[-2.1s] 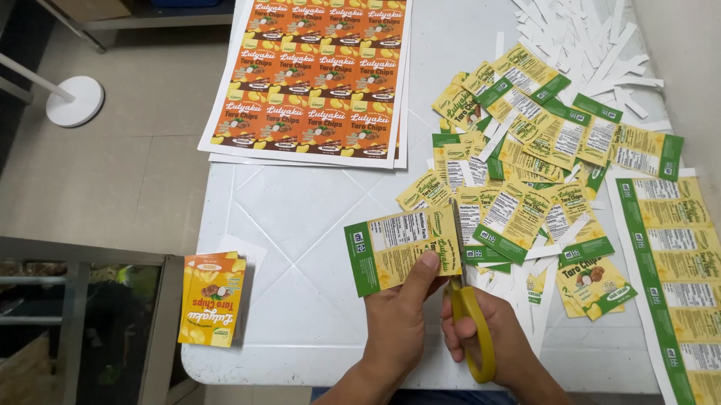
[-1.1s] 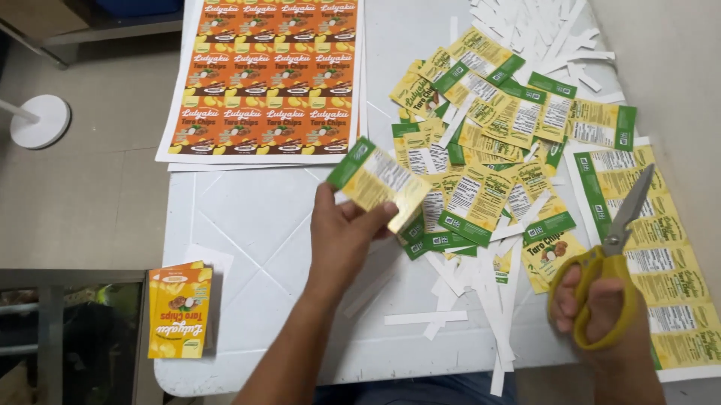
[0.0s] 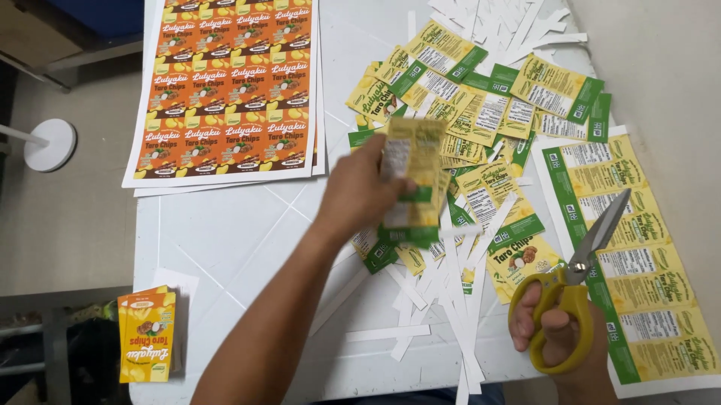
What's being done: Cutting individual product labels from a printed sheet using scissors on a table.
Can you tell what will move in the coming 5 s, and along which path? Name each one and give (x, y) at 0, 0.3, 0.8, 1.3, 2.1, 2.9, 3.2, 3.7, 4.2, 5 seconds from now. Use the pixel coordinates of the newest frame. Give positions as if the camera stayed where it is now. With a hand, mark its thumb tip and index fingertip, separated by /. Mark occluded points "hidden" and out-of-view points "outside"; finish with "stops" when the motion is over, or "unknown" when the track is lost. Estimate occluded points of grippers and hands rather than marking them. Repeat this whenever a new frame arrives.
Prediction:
yellow-handled scissors: (572, 281) (573, 282) (494, 313) (589, 301) (595, 289) (695, 372) (644, 401) outside outside outside
strip of four yellow-green labels: (623, 259) (623, 259) (623, 259) (623, 259) (623, 259) (623, 259) (623, 259) (652, 277) (596, 286) (495, 340)
bunch of yellow-green labels: (412, 180) (413, 117) (437, 118) (436, 131) stops
single yellow-green label: (372, 242) (372, 242) (372, 242) (372, 242) (368, 227) (378, 237) stops
left hand: (409, 188)/(403, 159) (415, 125)/(407, 99) (447, 140)/(439, 122) (366, 132)/(355, 112) (329, 208)/(314, 201) (545, 364)/(548, 316) (532, 344)/(539, 318) (501, 327)/(509, 315) (497, 326)/(528, 306) (385, 337)/(434, 311)
right hand: (553, 317)/(527, 303) (553, 316)/(527, 303) (495, 337)/(490, 354) (584, 316)/(555, 339) (641, 313)/(568, 323) outside/(616, 378) outside/(640, 395) outside outside (648, 360)/(680, 368)

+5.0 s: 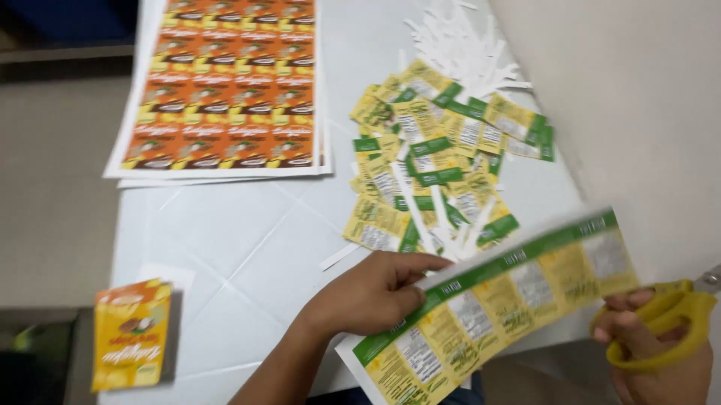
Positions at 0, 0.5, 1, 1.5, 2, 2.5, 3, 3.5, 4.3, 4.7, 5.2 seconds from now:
yellow-handled scissors: (682, 306) (571, 249) (484, 276) (438, 315) (434, 315) (433, 315) (433, 316) (432, 314) (432, 309) stops
strip of four yellow-green labels: (496, 304) (425, 272) (333, 235) (247, 250) (249, 261) (250, 261) (248, 265) (247, 264) (250, 262) (251, 262) (255, 258)
left hand: (420, 291)/(457, 270) (376, 311)/(389, 281) (333, 260)/(329, 242) (280, 267)/(264, 239) (284, 279)/(256, 249) (285, 282)/(255, 253) (285, 282)/(264, 255) (285, 284)/(263, 253) (289, 284)/(270, 256) (290, 283)/(262, 254) (292, 282)/(284, 261)
right hand: (611, 303)/(633, 305) (511, 251)/(517, 239) (473, 312)/(451, 317) (462, 368)/(416, 341) (456, 358)/(413, 337) (455, 360)/(412, 336) (455, 361)/(412, 337) (453, 359)/(412, 338) (428, 345)/(419, 340) stops

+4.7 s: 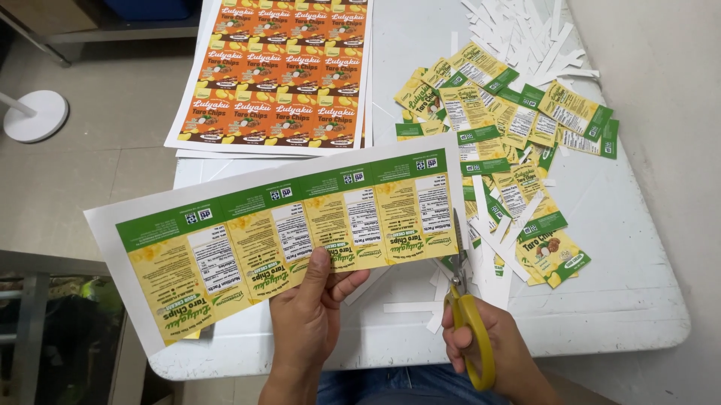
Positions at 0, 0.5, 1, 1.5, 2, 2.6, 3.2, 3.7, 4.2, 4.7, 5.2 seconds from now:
yellow-handled scissors: (462, 295) (465, 295) (468, 295) (467, 295) (466, 291) (473, 294) (473, 295) (477, 291) (475, 289) (470, 281) (498, 243)
strip of four yellow-green labels: (286, 233) (291, 230) (294, 244) (292, 248) (291, 248) (299, 261) (302, 262) (302, 278) (302, 280) (301, 282) (320, 223)
thin white paper offcut: hidden hidden hidden hidden hidden hidden hidden hidden hidden (476, 206) (495, 96)
left hand: (322, 253)/(298, 224) (324, 253)/(318, 233) (328, 261)/(302, 235) (328, 263)/(296, 234) (328, 264)/(302, 236) (334, 280)/(310, 251) (336, 280)/(308, 252) (339, 290)/(309, 264) (338, 289)/(304, 263) (333, 290)/(308, 264) (327, 260)/(328, 247)
right hand: (450, 329)/(447, 328) (451, 326)/(449, 327) (467, 329)/(447, 324) (459, 326)/(450, 325) (458, 327)/(447, 326) (470, 325)/(447, 319) (453, 324)/(447, 320) (444, 316)/(441, 307) (446, 314)/(444, 311) (447, 303)/(436, 294) (463, 283)/(463, 278)

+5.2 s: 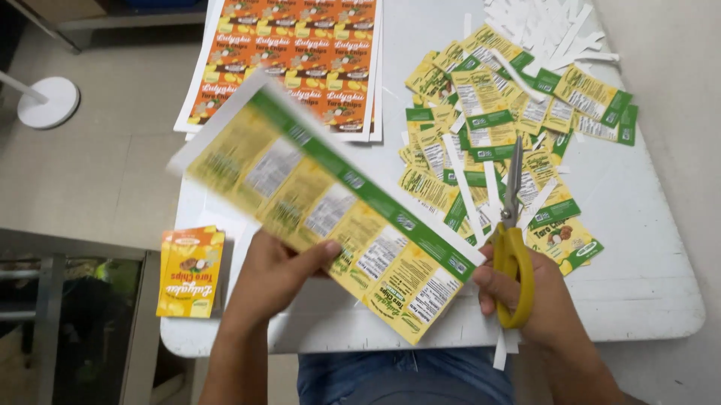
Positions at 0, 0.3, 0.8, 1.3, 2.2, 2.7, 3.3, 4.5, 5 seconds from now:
yellow-handled scissors: (510, 231) (486, 229) (483, 300) (469, 301) (465, 300) (465, 300) (465, 297) stops
strip of four yellow-green labels: (330, 208) (377, 151) (372, 114) (375, 110) (384, 119) (385, 121) (378, 120) (378, 118) (389, 133)
left hand: (337, 245)/(338, 233) (356, 209)/(324, 169) (347, 189)/(335, 145) (350, 183)/(337, 138) (357, 192)/(343, 148) (358, 193)/(345, 149) (355, 193)/(343, 151) (358, 197)/(343, 154) (366, 213)/(354, 168)
right hand: (474, 270)/(474, 266) (434, 267)/(455, 277) (511, 348)/(452, 327) (491, 349)/(447, 326) (487, 347)/(442, 323) (486, 345)/(441, 325) (468, 333)/(448, 326) (459, 335)/(452, 328) (464, 331)/(450, 324)

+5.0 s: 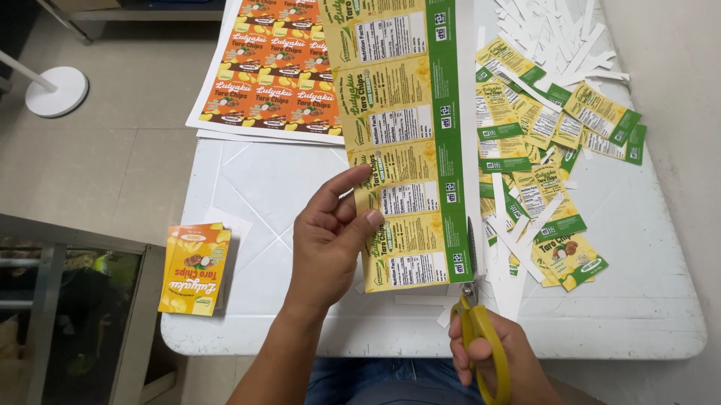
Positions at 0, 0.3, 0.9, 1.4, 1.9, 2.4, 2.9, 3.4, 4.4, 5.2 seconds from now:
strip of four yellow-green labels: (406, 139) (405, 140) (412, 161) (411, 163) (399, 166) (405, 192) (405, 192) (407, 194) (417, 214) (425, 233)
left hand: (378, 217)/(368, 172) (377, 217)/(367, 172) (385, 234)/(377, 188) (385, 236)/(377, 190) (393, 223)/(385, 166) (394, 215)/(394, 179) (396, 217)/(396, 182) (399, 219)/(398, 183) (405, 237)/(409, 200) (412, 257)/(416, 220)
right hand: (468, 341)/(452, 334) (463, 342)/(454, 336) (467, 342)/(449, 331) (459, 344)/(451, 332) (457, 341)/(453, 337) (466, 339)/(445, 332) (461, 339)/(449, 332) (453, 344)/(453, 341) (454, 349)/(444, 336) (454, 330)/(435, 318)

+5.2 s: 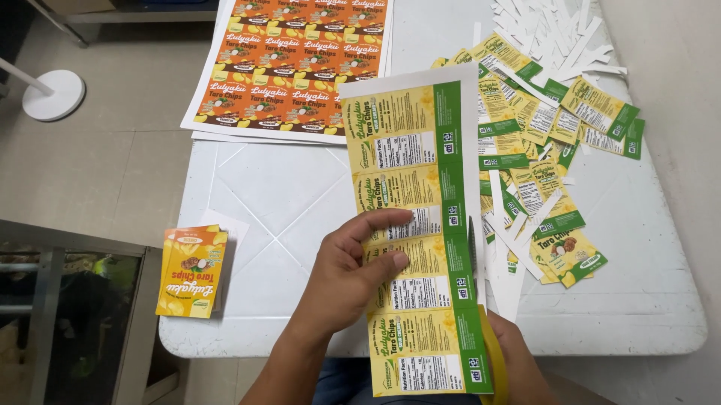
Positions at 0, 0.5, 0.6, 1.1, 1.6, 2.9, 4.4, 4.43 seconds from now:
strip of four yellow-green labels: (419, 234) (421, 236) (421, 236) (416, 240) (425, 262) (432, 290) (441, 312) (440, 312)
left hand: (406, 258)/(410, 221) (407, 259)/(412, 222) (408, 259)/(413, 222) (403, 216)/(400, 187) (411, 236)/(413, 205) (417, 261)/(421, 228) (423, 256)/(428, 221) (423, 255)/(428, 221)

